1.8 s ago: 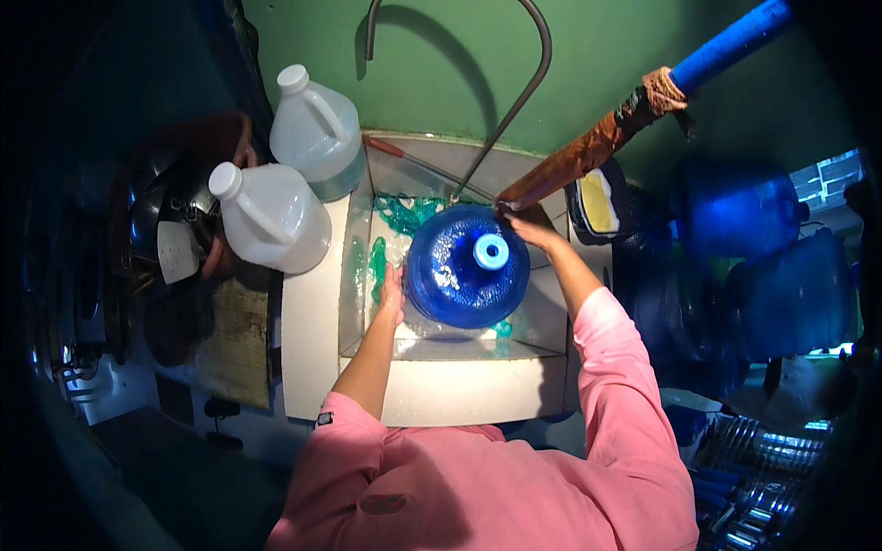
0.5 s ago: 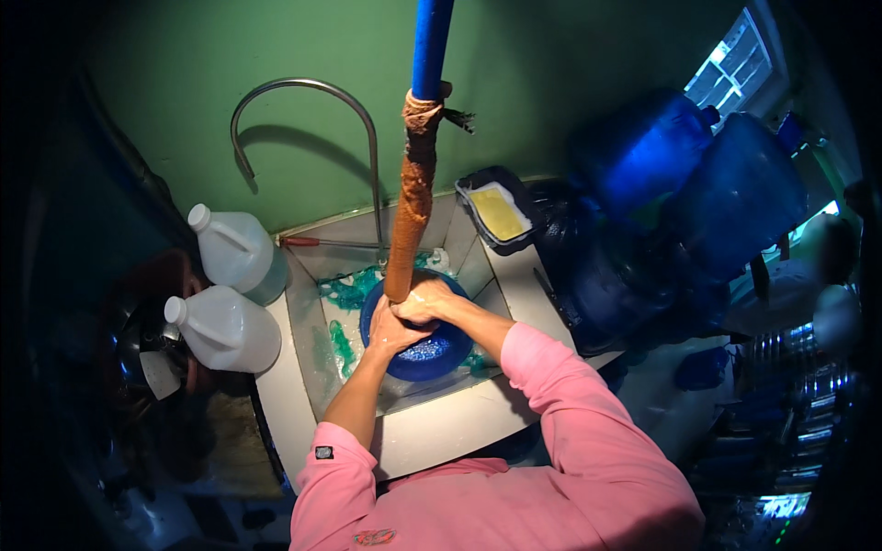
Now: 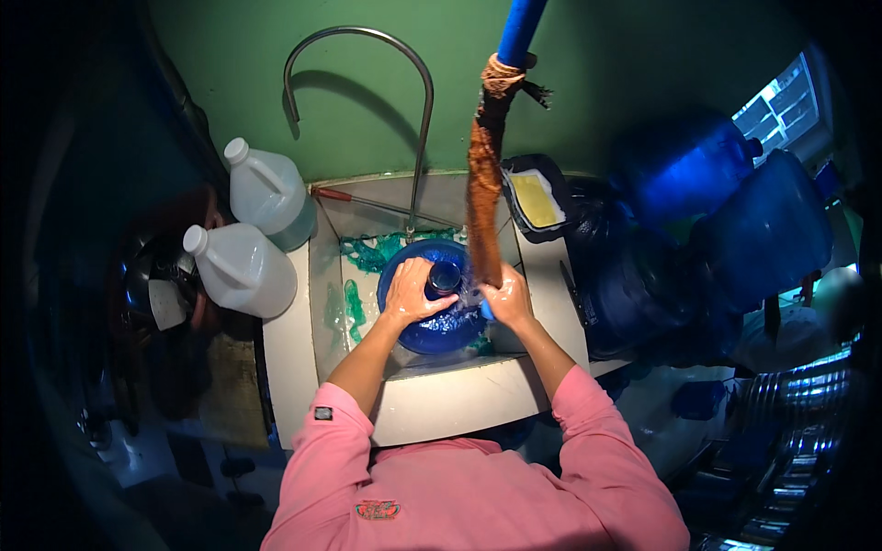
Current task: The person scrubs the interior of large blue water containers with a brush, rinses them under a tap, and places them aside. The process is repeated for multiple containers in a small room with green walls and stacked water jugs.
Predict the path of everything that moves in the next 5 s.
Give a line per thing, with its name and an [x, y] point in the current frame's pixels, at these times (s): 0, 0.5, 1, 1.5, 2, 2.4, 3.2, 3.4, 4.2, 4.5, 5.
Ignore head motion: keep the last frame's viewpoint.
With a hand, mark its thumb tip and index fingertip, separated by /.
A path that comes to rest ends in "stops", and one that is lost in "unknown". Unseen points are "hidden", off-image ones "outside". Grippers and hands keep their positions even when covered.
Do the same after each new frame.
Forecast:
small blue bottle cap: [487, 310] [486, 348] stops
brown cloth hose sleeve: [485, 179] [460, 178] [471, 161] [457, 157] [448, 159] [447, 157] [451, 153] [448, 160] [455, 160] stops
left hand: [453, 295]/[436, 263] [461, 288]/[446, 263] [471, 251]/[432, 212] [446, 244]/[435, 229] [432, 244]/[424, 234] [434, 238]/[425, 230] [438, 231]/[427, 222] [437, 237]/[426, 226] [451, 239]/[442, 231] [450, 242]/[439, 234] [449, 246]/[438, 236]
right hand: [477, 282]/[484, 268] [452, 241]/[446, 228] [417, 274]/[425, 252] [412, 260]/[420, 250] [414, 257]/[424, 251] [411, 254]/[421, 241] [414, 248]/[418, 237] [425, 239]/[419, 241] [430, 250]/[435, 243] [426, 253]/[432, 249] [423, 255]/[432, 249]

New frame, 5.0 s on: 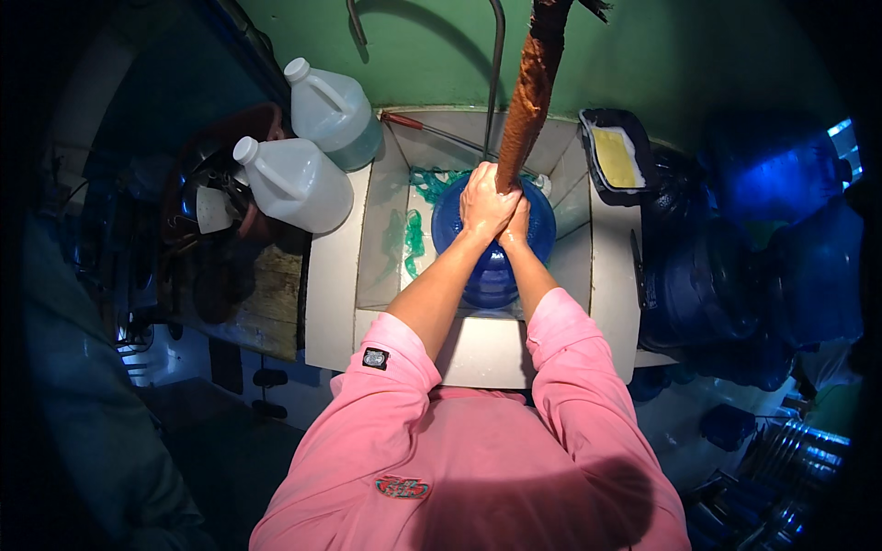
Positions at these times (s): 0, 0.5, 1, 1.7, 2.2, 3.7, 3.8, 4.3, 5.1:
large blue water jug: [493, 241] [492, 240] [492, 239] [496, 242] [535, 253] [425, 160] [428, 156] [429, 144] [486, 150]
brown cloth hose sleeve: [531, 94] [531, 94] [536, 92] [550, 95] [526, 63] stops
left hand: [516, 187]/[505, 175] [511, 181]/[501, 170] [510, 178]/[500, 168] [510, 190]/[504, 170] [434, 225]/[427, 216] [297, 324]/[230, 59] [290, 323]/[224, 52] [263, 308]/[188, 14] [292, 350]/outside
right hand: [489, 194]/[500, 189] [484, 189]/[494, 185] [484, 187]/[493, 184] [487, 210]/[501, 197] [676, 277]/[678, 243] unknown

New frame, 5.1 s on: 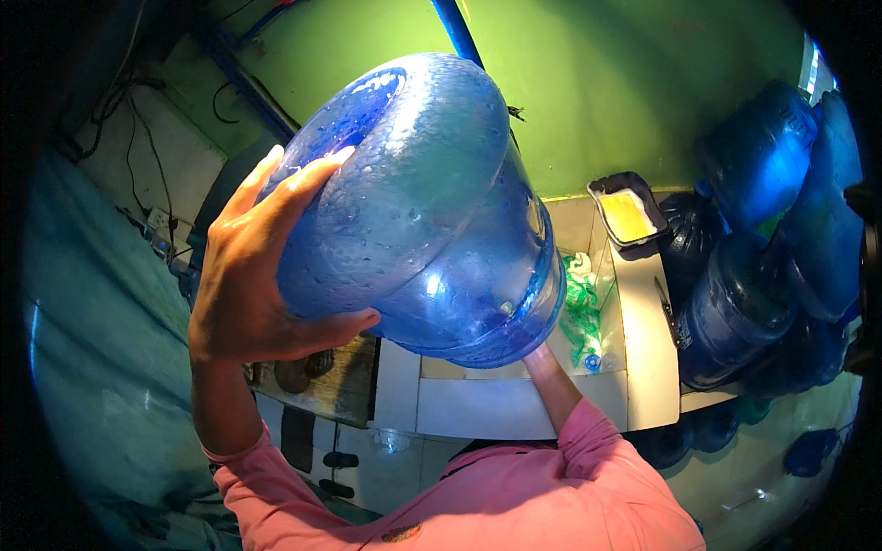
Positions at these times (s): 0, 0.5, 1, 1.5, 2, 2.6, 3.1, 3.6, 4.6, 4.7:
large blue water jug: [419, 214] [414, 263] [516, 316] [546, 320] [538, 310] stops
brown cloth hose sleeve: [506, 161] [506, 161] [506, 161] [516, 169] [495, 176] [517, 175] [522, 171] stops
left hand: [358, 301]/[342, 160] [386, 416]/[418, 234] [395, 301]/[411, 297] [539, 240]/[523, 218] [480, 181]/[493, 171] [538, 250]/[529, 236] [542, 237]/[537, 240] [538, 250]/[531, 242] stops

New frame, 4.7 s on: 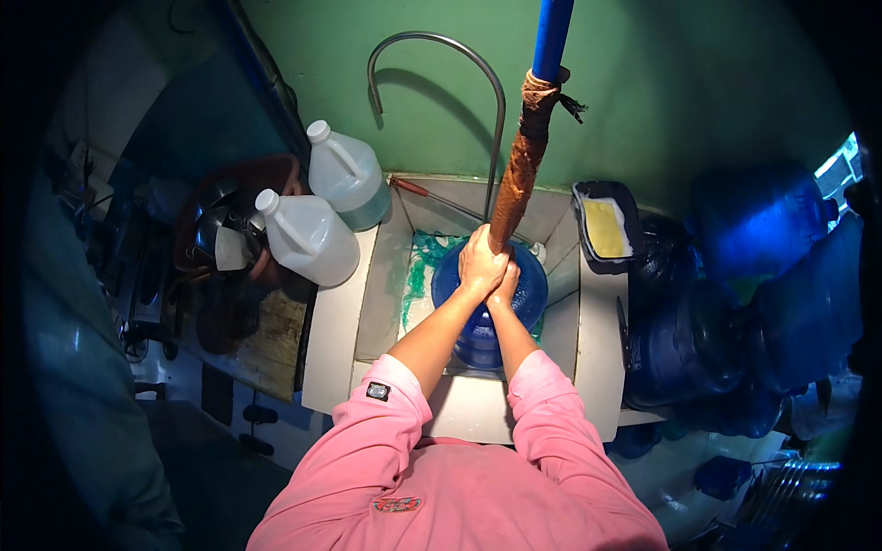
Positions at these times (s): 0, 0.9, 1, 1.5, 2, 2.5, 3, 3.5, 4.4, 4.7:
large blue water jug: [489, 303] [492, 302] [497, 304] [515, 309] [508, 326] [357, 311] [322, 335] [322, 328] [317, 328] [313, 331]
small blue bottle cap: hidden hidden hidden hidden hidden [529, 361] [529, 361] hidden hidden [489, 287]
brown cloth hose sleeve: [521, 165] [531, 171] [538, 176] [518, 169] stops
left hand: [506, 246]/[496, 234] [518, 266]/[503, 247] [522, 272]/[511, 252] [411, 277]/[391, 258] [370, 332]/[353, 250] [308, 435]/[251, 323] [285, 448]/[204, 355] [293, 452]/[213, 365] [284, 447]/[203, 371] [282, 447]/[205, 368]
right hand: [487, 256]/[493, 256] [496, 262]/[497, 263] [502, 270]/[504, 265] [654, 342]/[659, 297] [723, 350]/[719, 320] [474, 286]/[439, 291] [411, 326]/[405, 352] [509, 369]/[512, 368] [507, 354]/[506, 352] [481, 298]/[480, 296]

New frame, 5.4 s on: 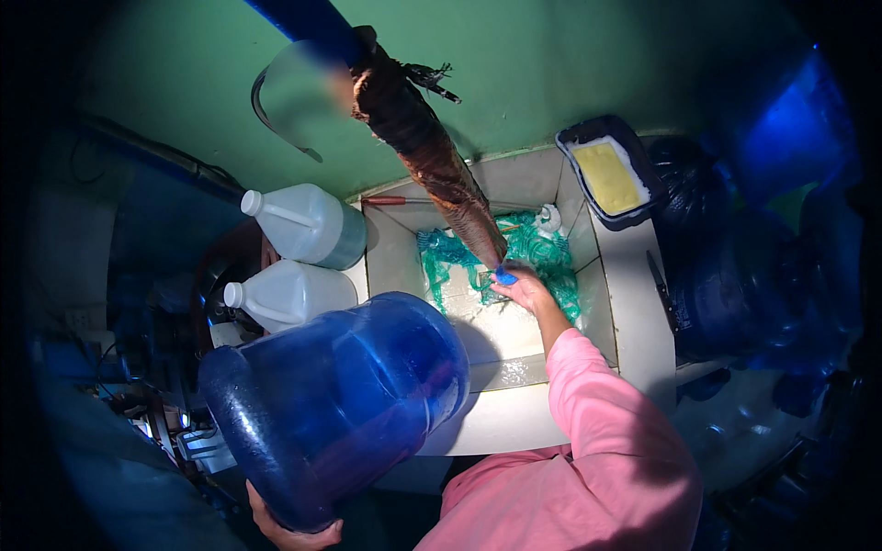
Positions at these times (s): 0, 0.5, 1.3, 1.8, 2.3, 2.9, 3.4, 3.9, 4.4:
large blue water jug: [335, 404] [345, 411] [344, 417] [360, 361] [344, 331] [335, 353] [396, 317] [545, 347] outside
small blue bottle cap: [504, 277] [506, 274] [473, 299] hidden hidden hidden hidden [697, 492] hidden
left hand: [339, 519]/[256, 468] [348, 528]/[266, 483] [361, 532]/[270, 489] [390, 521]/[317, 461] [389, 529]/[327, 469] outside/[226, 473] [318, 493]/[230, 445] [379, 419]/[355, 330] [608, 436]/[633, 401]
right hand: [502, 266]/[498, 261] [509, 264]/[507, 264] [475, 301]/[472, 293] [431, 330]/[426, 326] [423, 339]/[411, 338] [467, 317]/[449, 315] [552, 303]/[552, 296] [687, 435]/[697, 422] unknown

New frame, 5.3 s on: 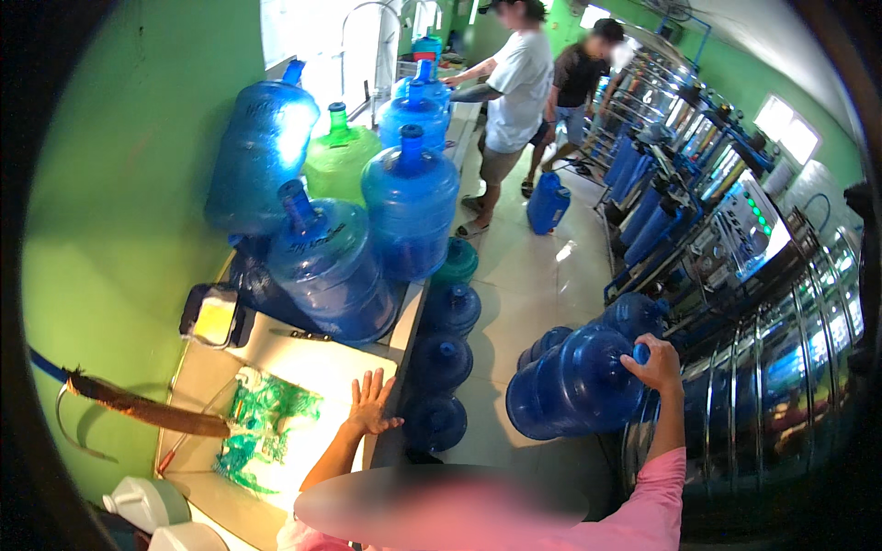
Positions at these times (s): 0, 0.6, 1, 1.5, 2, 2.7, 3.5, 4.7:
large blue water jug: [579, 384] [592, 361] [483, 90] [348, 63] [343, 99] [320, 131] stops
small blue bottle cap: [641, 354] [675, 305] outside outside outside hidden hidden hidden
large blue water jug: [436, 422] [436, 422] [436, 422] [436, 422] [436, 422] [436, 422] [433, 420] [333, 413]
left hand: [402, 423]/[390, 377] [405, 422]/[391, 375] [408, 413]/[387, 370] [411, 414]/[391, 372] [411, 413]/[392, 373] [408, 421]/[386, 375] [403, 431]/[381, 388] [315, 469]/[282, 451]
right hand: [624, 359]/[639, 346] [662, 304]/[667, 294] outside outside outside [403, 99]/[407, 65] [421, 428]/[435, 423] [502, 216]/[526, 140]

